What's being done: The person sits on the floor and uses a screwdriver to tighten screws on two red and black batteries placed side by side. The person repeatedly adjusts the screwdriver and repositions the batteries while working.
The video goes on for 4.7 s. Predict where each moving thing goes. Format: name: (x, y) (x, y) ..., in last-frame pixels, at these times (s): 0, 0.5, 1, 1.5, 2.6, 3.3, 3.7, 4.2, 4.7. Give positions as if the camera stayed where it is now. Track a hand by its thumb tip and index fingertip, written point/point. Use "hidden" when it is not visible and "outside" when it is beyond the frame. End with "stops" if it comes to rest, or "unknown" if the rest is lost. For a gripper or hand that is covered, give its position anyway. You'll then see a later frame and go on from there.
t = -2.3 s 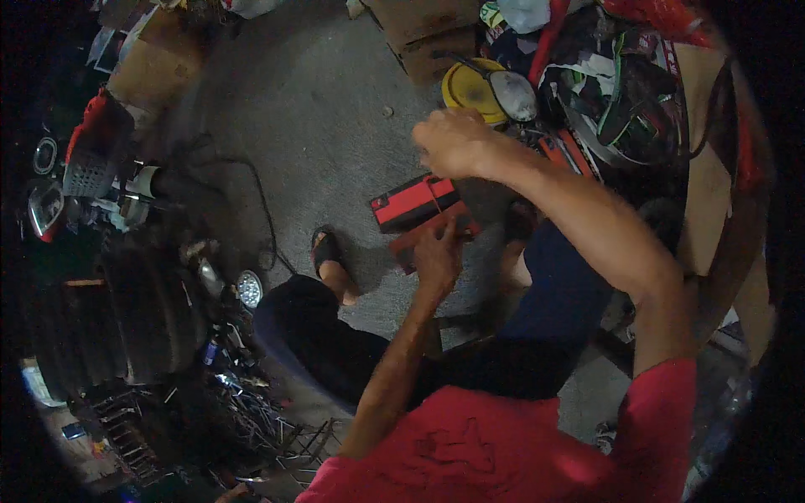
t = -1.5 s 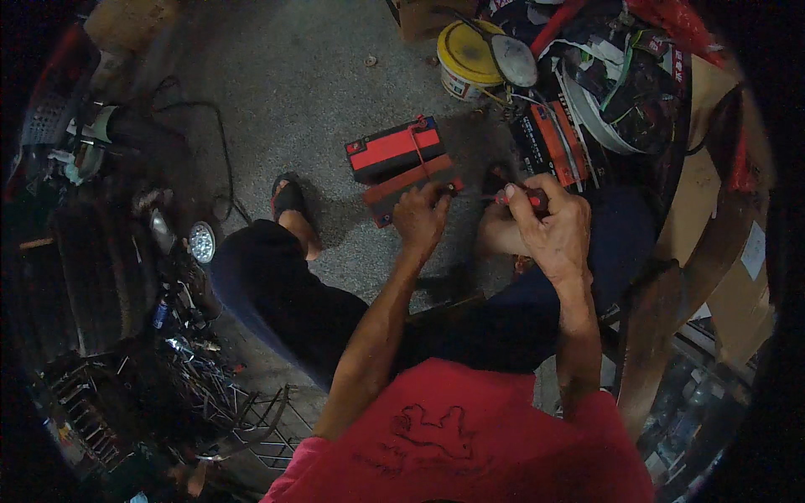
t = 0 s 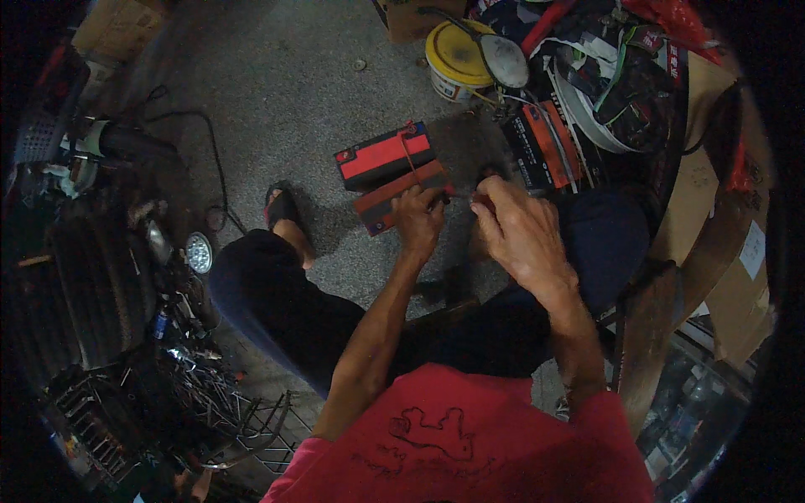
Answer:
red-handled screwdriver: (475, 196) hidden hidden hidden (460, 202) (463, 189) (479, 189) (474, 187) (464, 185)
left hand: (441, 201)/(440, 194) (447, 203)/(444, 190) (445, 197)/(439, 179) (451, 202)/(449, 185) (394, 306)/(401, 285) (398, 305)/(394, 298) (388, 316)/(387, 308) (373, 361)/(367, 348) (342, 310)/(330, 295)
right hand: (480, 208)/(488, 196) (463, 190)/(463, 172) (429, 200)/(454, 188) (462, 191)/(466, 185) (458, 205)/(464, 187) (474, 194)/(485, 179) (488, 204)/(497, 187) (480, 198)/(490, 180) (472, 190)/(477, 169)

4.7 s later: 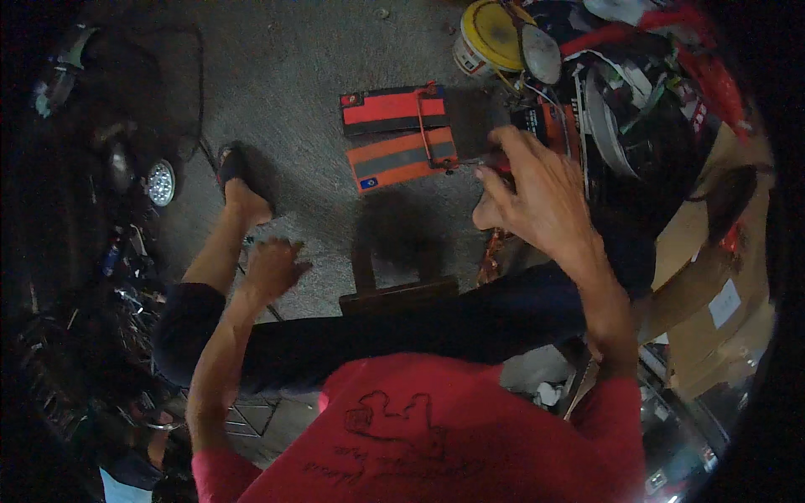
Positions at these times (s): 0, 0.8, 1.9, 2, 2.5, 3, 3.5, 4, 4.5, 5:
left hand: (307, 266)/(297, 247) (312, 251)/(293, 249) (413, 200)/(409, 189) (425, 181)/(420, 167) (430, 163)/(419, 150) (432, 173)/(439, 158) stops
right hand: (494, 169)/(504, 149) (479, 157)/(487, 152) (498, 175)/(508, 161) (497, 173)/(509, 159) (498, 172)/(511, 158) (502, 174)/(513, 155) (496, 169)/(510, 155) (498, 172)/(513, 157) (496, 168)/(509, 150) (496, 163)/(509, 155)

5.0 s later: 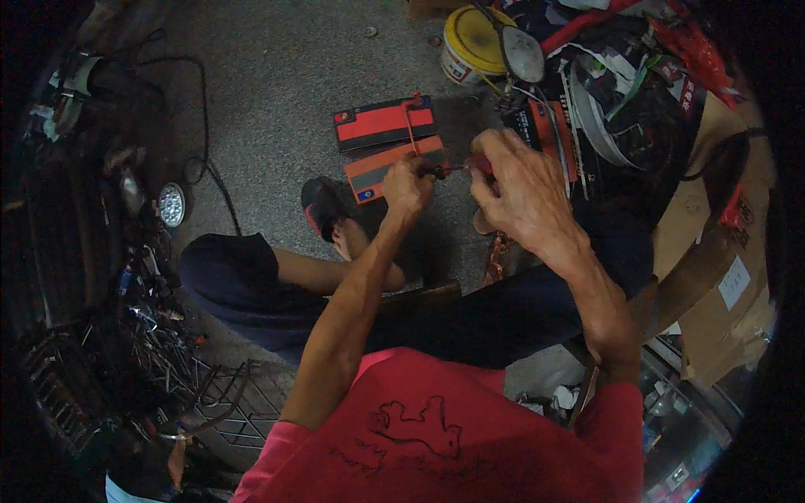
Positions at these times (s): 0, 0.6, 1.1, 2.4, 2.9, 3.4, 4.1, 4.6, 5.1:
left hand: (428, 179)/(430, 170) (429, 181)/(432, 169) (411, 191)/(410, 183) (416, 170)/(423, 174) (413, 175)/(409, 183) (414, 175)/(404, 181) (415, 174)/(410, 187) (429, 183)/(434, 167) (440, 178)/(437, 170)
right hand: (477, 164)/(490, 156) (480, 162)/(492, 147) (471, 180)/(480, 164) (489, 177)/(499, 168) (497, 166)/(507, 160) (491, 169)/(501, 163) (488, 171)/(500, 165) (485, 177)/(498, 170) (482, 176)/(495, 171)

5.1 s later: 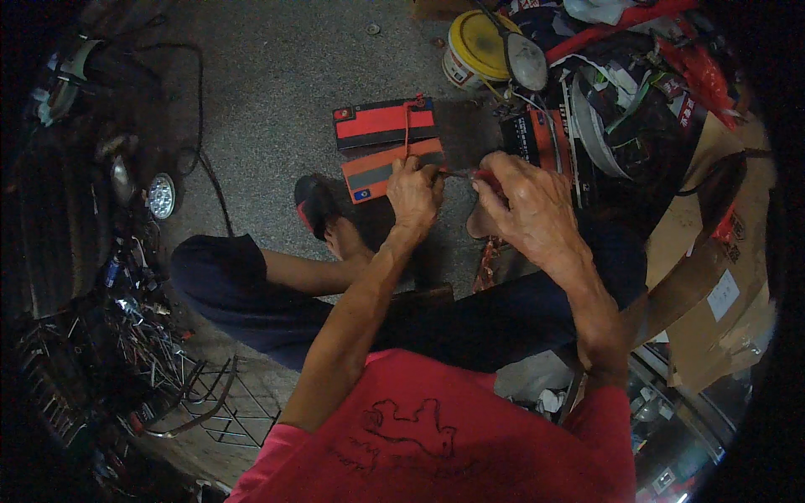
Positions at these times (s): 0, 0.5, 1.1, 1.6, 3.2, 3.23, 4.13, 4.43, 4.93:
left hand: (437, 181)/(434, 172) (436, 179)/(433, 172) (420, 235)/(420, 215) (446, 199)/(442, 184) (396, 190)/(399, 185) (397, 190)/(398, 184) (398, 184)/(393, 181) stops
right hand: (485, 182)/(498, 178) (487, 183)/(499, 177) (478, 172)/(492, 160) (494, 177)/(494, 147) (483, 171)/(495, 149) (483, 171)/(495, 148) (479, 173)/(493, 152) (480, 171)/(496, 147) (480, 172)/(495, 155)

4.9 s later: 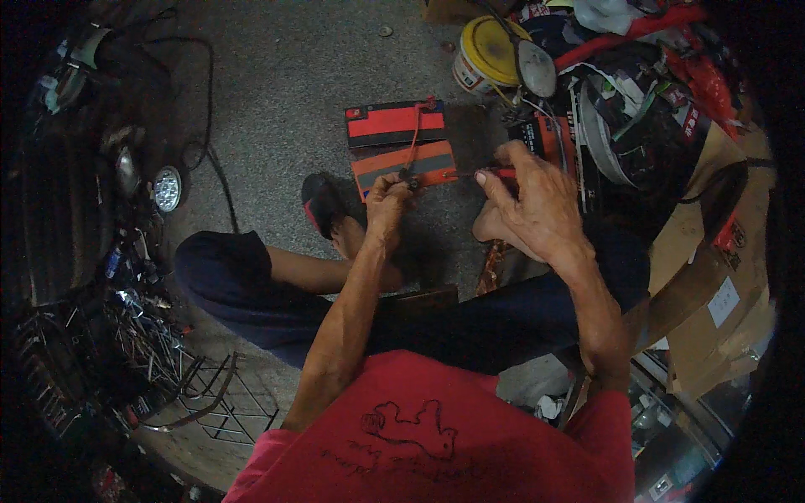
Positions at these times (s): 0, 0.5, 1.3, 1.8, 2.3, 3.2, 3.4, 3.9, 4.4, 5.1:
red-handled screwdriver: (496, 172) (497, 178) (492, 170) (498, 176) (498, 181) (489, 180) (488, 180) (485, 186) (487, 179) (488, 178)
right hand: (492, 174)/(506, 158) (489, 179)/(503, 159) (498, 178)/(504, 153) (489, 179)/(507, 166) (491, 185)/(503, 167) (487, 187)/(494, 163) (486, 188)/(499, 177) (482, 193)/(498, 177) (489, 182)/(500, 173) (492, 184)/(502, 170)

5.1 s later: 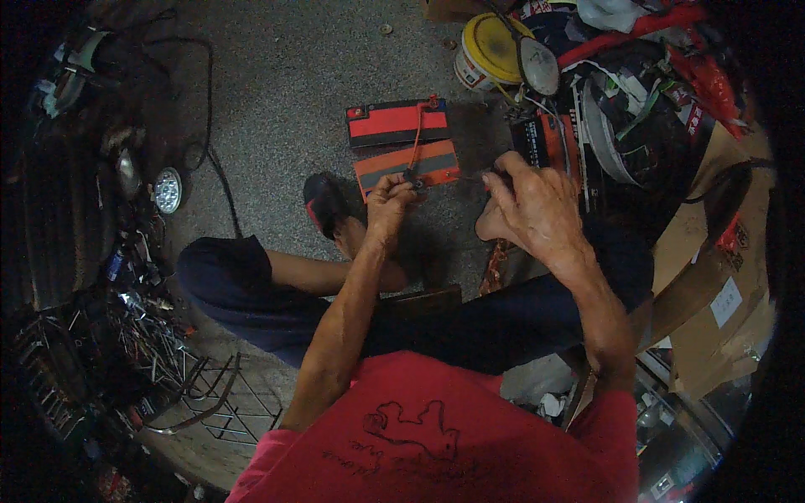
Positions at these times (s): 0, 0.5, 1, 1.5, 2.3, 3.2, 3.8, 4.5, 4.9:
right hand: (495, 184)/(505, 170) (493, 180)/(504, 162) (495, 186)/(503, 168) (487, 189)/(498, 177) (485, 194)/(500, 182) (485, 192)/(496, 171) (484, 192)/(496, 174) (487, 196)/(489, 164) (484, 192)/(497, 182)

